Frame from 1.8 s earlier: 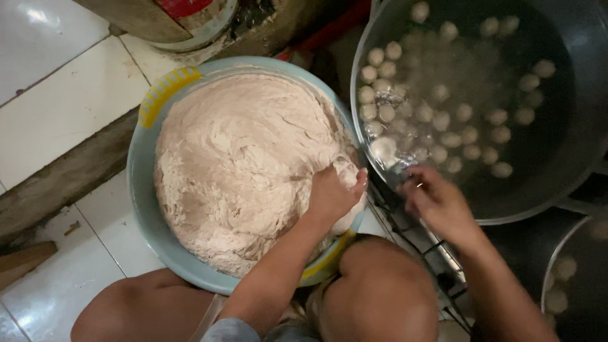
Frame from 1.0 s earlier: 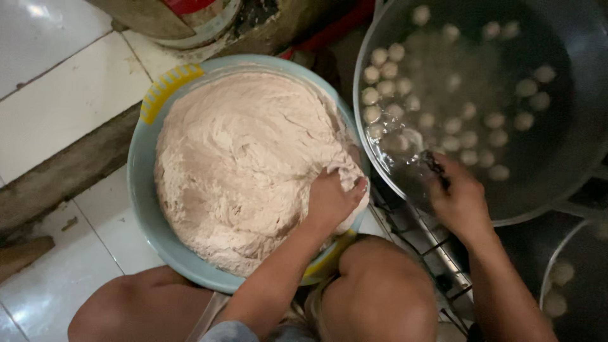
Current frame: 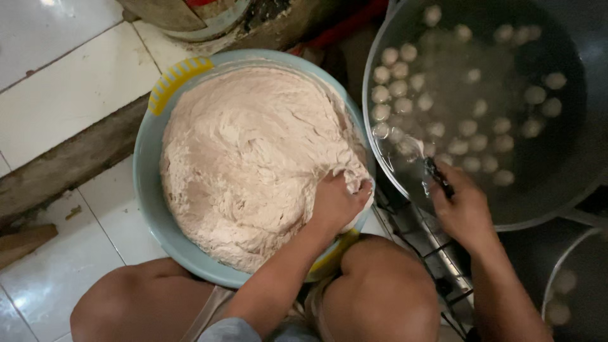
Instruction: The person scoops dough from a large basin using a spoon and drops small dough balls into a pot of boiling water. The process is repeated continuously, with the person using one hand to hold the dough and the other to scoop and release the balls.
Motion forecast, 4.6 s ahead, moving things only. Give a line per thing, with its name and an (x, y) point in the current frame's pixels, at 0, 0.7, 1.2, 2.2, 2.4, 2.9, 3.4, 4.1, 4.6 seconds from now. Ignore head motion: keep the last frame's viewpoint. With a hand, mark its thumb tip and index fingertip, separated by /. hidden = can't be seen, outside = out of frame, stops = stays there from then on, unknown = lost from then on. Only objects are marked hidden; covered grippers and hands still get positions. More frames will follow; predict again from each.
white scoop spoon with black handle: (422, 155) (385, 175) (437, 142) (382, 181) (409, 165) (371, 191) (408, 162) (368, 192) (413, 141)
left hand: (370, 183)/(362, 175) (322, 182)/(301, 176) (334, 181)/(313, 181) (363, 191)/(344, 178) (369, 185)/(348, 177) (361, 188)/(357, 181) (370, 189)/(341, 176) (360, 189)/(342, 179) (356, 183)/(319, 164)
right hand: (433, 183)/(437, 161) (405, 201)/(396, 181) (443, 173)/(449, 145) (400, 207)/(392, 192) (422, 190)/(427, 167) (386, 216)/(383, 191) (422, 193)/(426, 169) (389, 212)/(374, 203) (420, 171)/(425, 148)

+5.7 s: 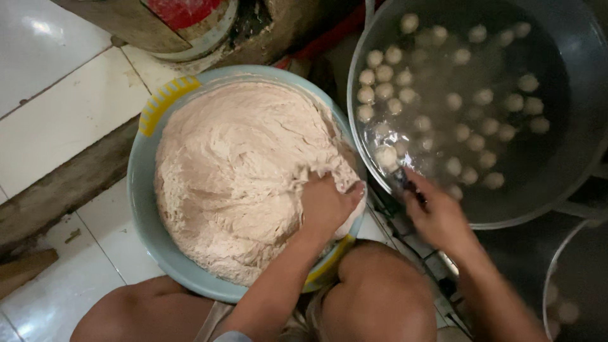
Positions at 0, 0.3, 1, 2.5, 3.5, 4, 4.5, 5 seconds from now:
white scoop spoon with black handle: (393, 169) (407, 164) (398, 172) (371, 190) (406, 146) (371, 185) (391, 172) (373, 186)
left hand: (360, 184)/(334, 178) (360, 178)/(349, 176) (365, 189)/(338, 177) (362, 192)/(351, 180) (356, 189)/(329, 174) (359, 186)/(348, 172) (363, 189)/(348, 187) (362, 187)/(351, 175)
right hand: (408, 197)/(409, 170) (421, 193)/(422, 170) (412, 200)/(414, 174) (389, 218)/(384, 191) (423, 175)/(422, 151) (392, 209)/(384, 191) (407, 196)/(404, 178) (391, 212)/(386, 192)

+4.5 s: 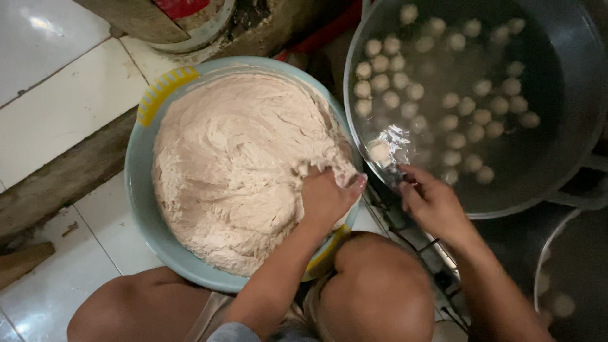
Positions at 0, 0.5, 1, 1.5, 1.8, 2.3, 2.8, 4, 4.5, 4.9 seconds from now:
white scoop spoon with black handle: (388, 164) (370, 179) (395, 162) (368, 185) (364, 187) (408, 138) (377, 175) (367, 190) (418, 155) (376, 187)
left hand: (360, 181)/(345, 180) (359, 180)/(348, 168) (365, 186)/(344, 177) (358, 181)/(352, 174) (355, 189)/(335, 176) (356, 180)/(325, 179) (360, 175)/(355, 169) (360, 183)/(350, 180) (365, 179)/(351, 172) (371, 182)/(359, 184)
right hand: (403, 188)/(401, 171) (388, 204)/(383, 185) (407, 186)/(407, 159) (384, 209)/(381, 187) (383, 206)/(372, 190) (422, 169)/(425, 146) (396, 202)/(394, 185) (386, 213)/(377, 192) (429, 179)/(432, 155) (397, 212)/(388, 190)

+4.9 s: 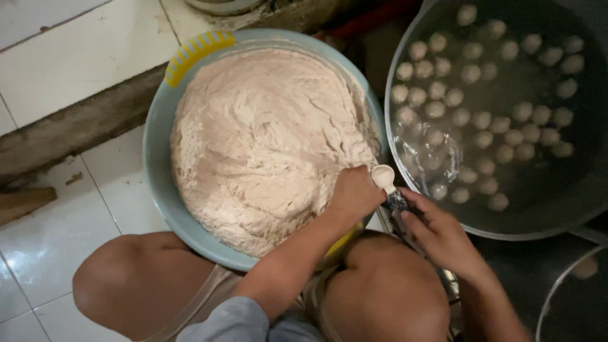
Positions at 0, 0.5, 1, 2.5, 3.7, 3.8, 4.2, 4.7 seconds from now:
white scoop spoon with black handle: (390, 189) (438, 167) (384, 191) (381, 188) (381, 190) (396, 181) (440, 163) (374, 189)
left hand: (386, 184)/(373, 183) (385, 189)/(364, 176) (381, 181)/(373, 179) (374, 181)/(362, 177) (370, 183)/(357, 175) (374, 185)/(352, 174) (376, 178)/(366, 171) (373, 185)/(362, 177)
right hand: (407, 219)/(402, 194) (447, 195)/(454, 171) (397, 216)/(390, 195) (395, 216)/(397, 191) (399, 216)/(391, 195) (411, 211)/(408, 185) (443, 189)/(453, 163) (392, 212)/(383, 194)

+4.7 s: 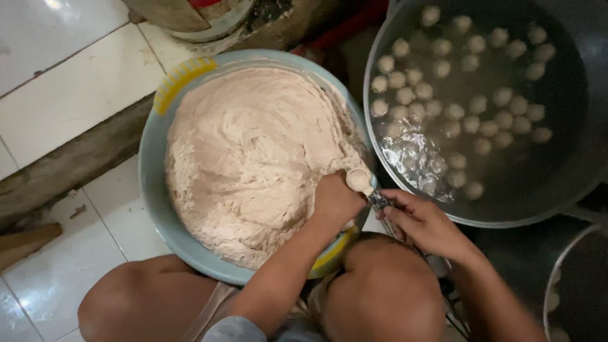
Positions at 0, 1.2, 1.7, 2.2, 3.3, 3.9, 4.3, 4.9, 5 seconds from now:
white scoop spoon with black handle: (369, 191) (386, 185) (388, 178) (383, 183) (375, 188) (434, 157) (422, 159) (369, 193) (372, 190)
left hand: (368, 187)/(356, 181) (372, 182)/(362, 171) (367, 179)/(348, 169) (371, 180)/(362, 175) (369, 184)/(362, 179) (308, 75)/(255, 63) (367, 158)/(355, 159) (363, 189)/(353, 178) (365, 187)/(347, 179)
right hand: (389, 211)/(378, 194) (406, 210)/(403, 193) (407, 204)/(400, 182) (403, 211)/(400, 184) (391, 215)/(388, 191) (445, 186)/(453, 164) (432, 185)/(437, 167) (390, 217)/(381, 195) (391, 213)/(381, 190)

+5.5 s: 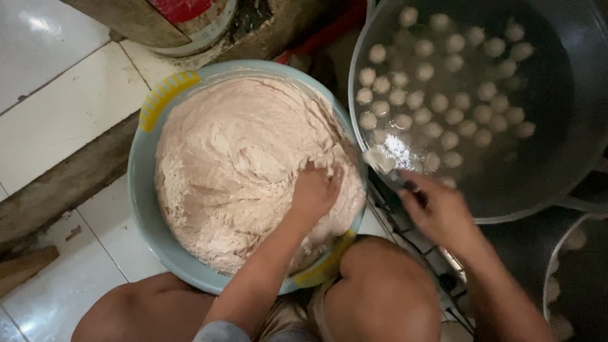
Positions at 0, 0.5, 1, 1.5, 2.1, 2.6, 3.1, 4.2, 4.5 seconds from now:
white scoop spoon with black handle: (389, 170) (390, 170) (418, 156) (363, 194) (413, 155) (367, 193) (427, 146) (421, 152) (370, 191)
left hand: (341, 168)/(327, 185) (354, 181)/(335, 178) (351, 172)/(341, 176) (359, 186)/(346, 181) (362, 180)/(355, 179) (360, 192)/(345, 182) (352, 177)/(334, 187) (364, 181)/(350, 180) (359, 187)/(352, 183)
right hand: (406, 198)/(404, 175) (408, 195)/(409, 175) (427, 178)/(433, 157) (384, 216)/(378, 199) (425, 181)/(429, 159) (391, 216)/(380, 197) (431, 168)/(440, 145) (431, 179)/(436, 154) (388, 217)/(384, 194)

